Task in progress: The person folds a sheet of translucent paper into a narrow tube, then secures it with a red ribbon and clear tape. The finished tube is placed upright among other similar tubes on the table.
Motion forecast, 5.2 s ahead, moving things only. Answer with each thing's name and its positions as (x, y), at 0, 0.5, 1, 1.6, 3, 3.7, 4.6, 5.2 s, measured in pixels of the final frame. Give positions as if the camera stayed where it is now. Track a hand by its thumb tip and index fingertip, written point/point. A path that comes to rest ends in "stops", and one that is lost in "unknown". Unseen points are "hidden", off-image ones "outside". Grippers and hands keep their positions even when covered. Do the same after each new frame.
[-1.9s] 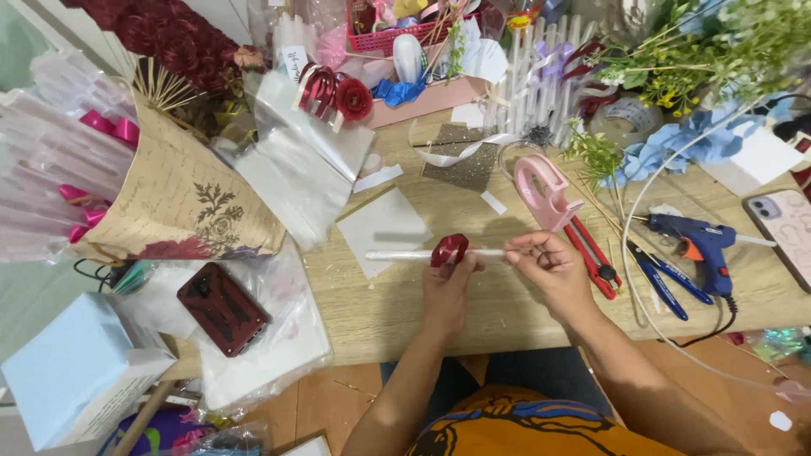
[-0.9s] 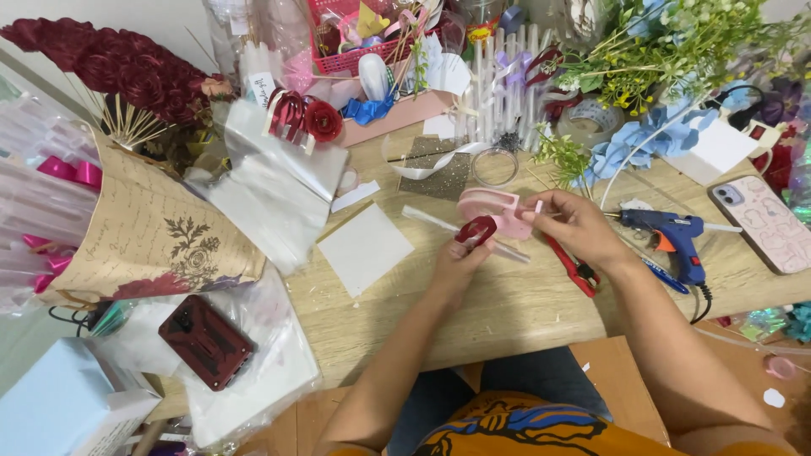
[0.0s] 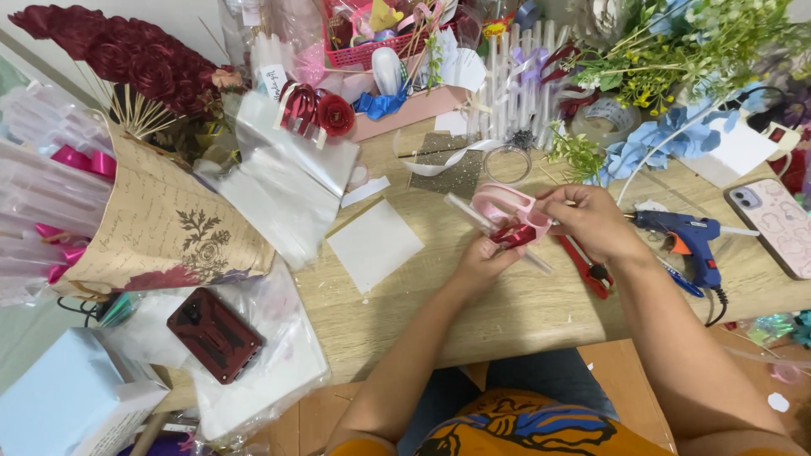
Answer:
rolled translucent tube with red ribbon: (498, 233) (497, 234) (497, 232) (496, 233) (435, 255) (431, 260) (439, 265) (433, 271)
left hand: (529, 252)/(530, 241) (524, 251)/(525, 244) (524, 250)/(528, 235) (521, 249)/(526, 231) (466, 251)/(466, 251) (460, 256)/(460, 258) (464, 267)/(462, 268) (471, 274)/(472, 273)
right hand: (539, 208)/(535, 208) (554, 210)/(555, 217) (555, 218)/(557, 222) (555, 219)/(555, 216) (524, 255)/(501, 247) (511, 254)/(476, 252) (514, 259)/(484, 260) (491, 292)/(487, 276)

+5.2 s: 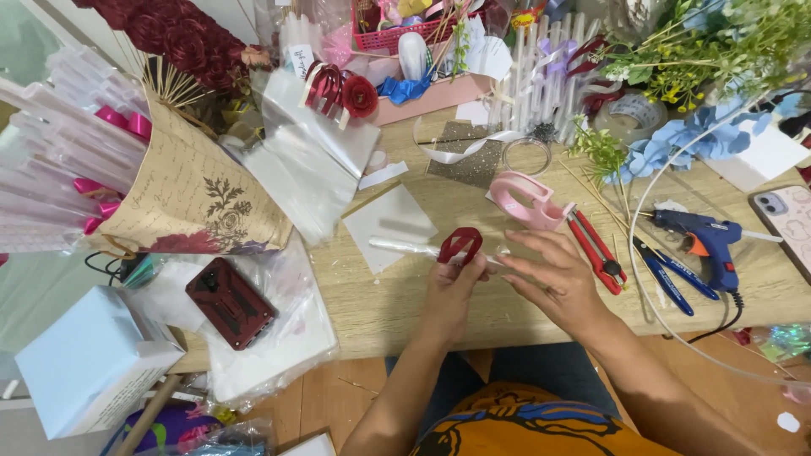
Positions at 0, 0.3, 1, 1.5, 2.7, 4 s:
rolled translucent tube with red ribbon: (446, 252) (461, 260) (494, 267) (492, 263) (507, 192) (577, 68)
left hand: (484, 258)/(484, 256) (497, 268)/(494, 259) (498, 290)/(478, 244) (445, 256)/(444, 241) (436, 179)/(423, 156) (390, 183)/(398, 180)
right hand: (502, 275)/(500, 258) (507, 279)/(503, 261) (535, 292)/(529, 284) (542, 289)/(535, 265) (572, 223)/(564, 203) (565, 98)/(580, 88)

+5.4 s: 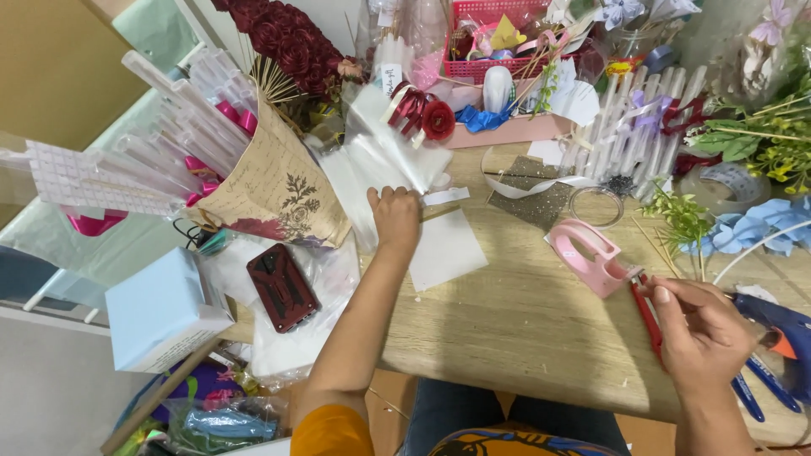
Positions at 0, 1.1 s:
flat translucent sheet with red ribbon loop: (387, 171) (470, 262)
left hand: (403, 208)/(411, 213) (503, 286)/(489, 289)
right hand: (662, 285)/(664, 282) (516, 343)/(511, 302)

